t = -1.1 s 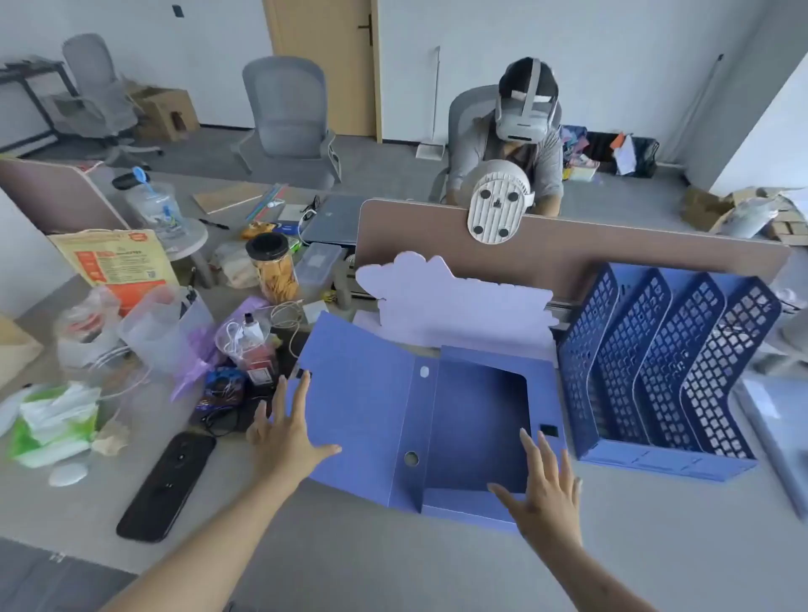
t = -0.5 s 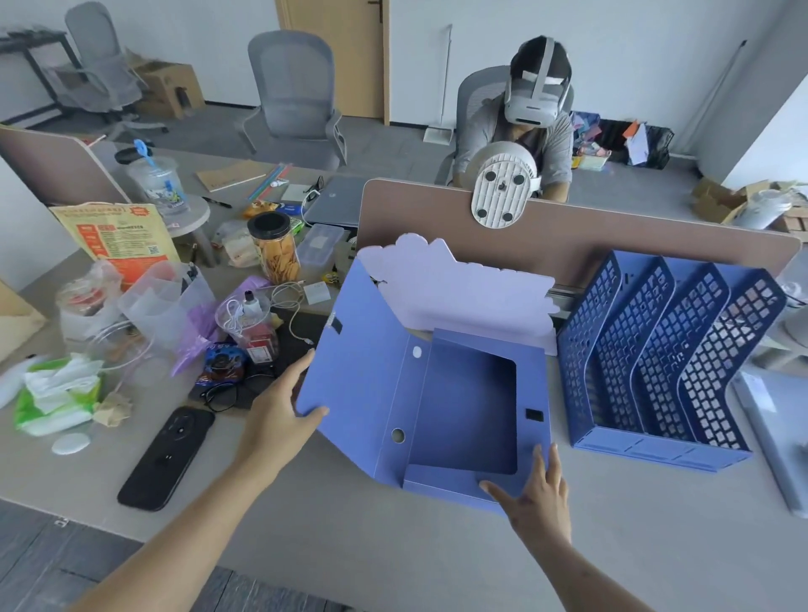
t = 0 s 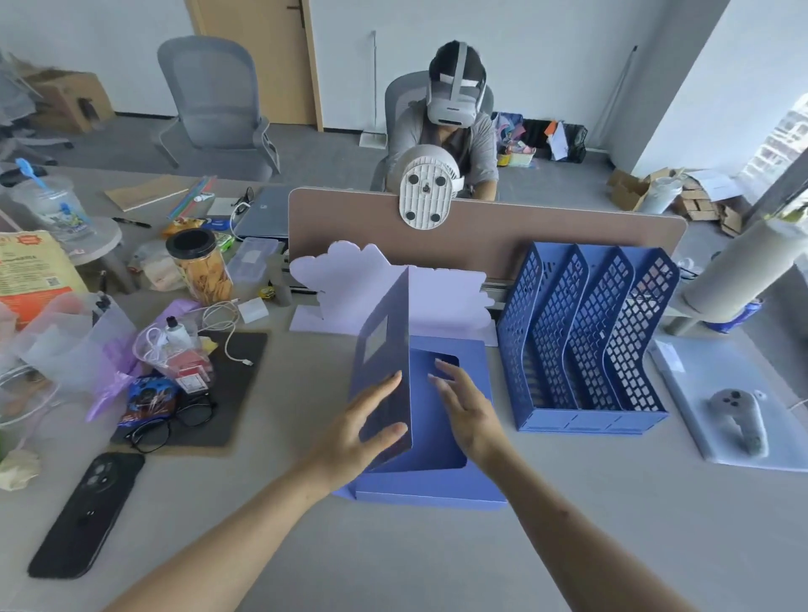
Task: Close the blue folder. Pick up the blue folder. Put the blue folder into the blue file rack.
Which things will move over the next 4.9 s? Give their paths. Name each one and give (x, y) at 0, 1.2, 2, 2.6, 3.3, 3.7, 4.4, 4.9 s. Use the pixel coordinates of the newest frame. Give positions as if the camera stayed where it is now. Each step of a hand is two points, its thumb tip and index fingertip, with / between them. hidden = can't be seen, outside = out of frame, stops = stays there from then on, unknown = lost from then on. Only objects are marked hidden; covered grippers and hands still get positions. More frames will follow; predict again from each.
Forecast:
blue box folder: (417, 410) (440, 414) (439, 415) (417, 397) (535, 330) (641, 335) (617, 298) (598, 275)
left hand: (405, 423)/(401, 374) (454, 452)/(397, 386) (455, 452)/(400, 379) (426, 440)/(368, 365) (509, 391)/(473, 291) (667, 279)/(599, 239) (644, 244)/(590, 208) (603, 305)/(575, 225)
right hand: (439, 379)/(435, 364) (472, 461)/(492, 413) (484, 430)/(495, 400) (457, 406)/(491, 374) (574, 328)/(606, 300) (679, 344)/(735, 322) (626, 303)/(670, 290) (584, 338)/(625, 322)

